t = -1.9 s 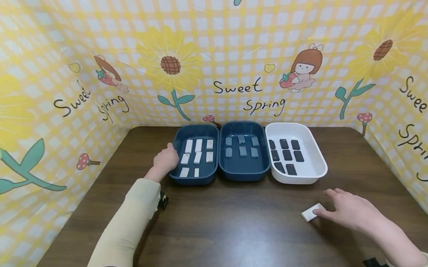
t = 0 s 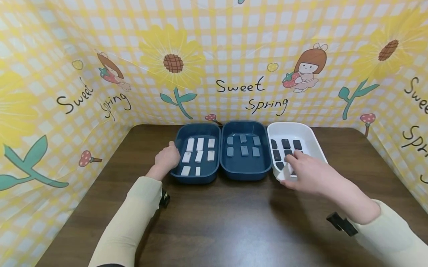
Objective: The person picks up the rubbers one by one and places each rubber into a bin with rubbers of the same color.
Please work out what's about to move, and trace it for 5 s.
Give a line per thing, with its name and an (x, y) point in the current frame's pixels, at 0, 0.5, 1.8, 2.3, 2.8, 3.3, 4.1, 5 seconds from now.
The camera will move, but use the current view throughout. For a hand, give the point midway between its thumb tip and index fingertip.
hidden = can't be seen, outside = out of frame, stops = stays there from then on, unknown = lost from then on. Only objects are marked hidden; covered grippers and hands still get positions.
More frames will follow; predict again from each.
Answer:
white rectangular rubber: (285, 173) (244, 161) (203, 160) (205, 166) (206, 168) stops
right hand: (274, 171) (234, 162) (193, 160) (195, 164) (198, 165) (202, 167) (199, 168) (240, 160)

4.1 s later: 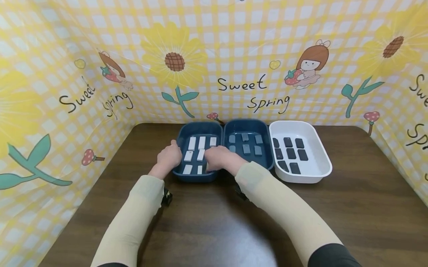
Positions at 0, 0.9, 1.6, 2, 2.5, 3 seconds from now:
left hand: (170, 145) (170, 145) (175, 146) (195, 153) (208, 158) unknown
right hand: (201, 166) (242, 159) (273, 168) (272, 165) (266, 164) unknown

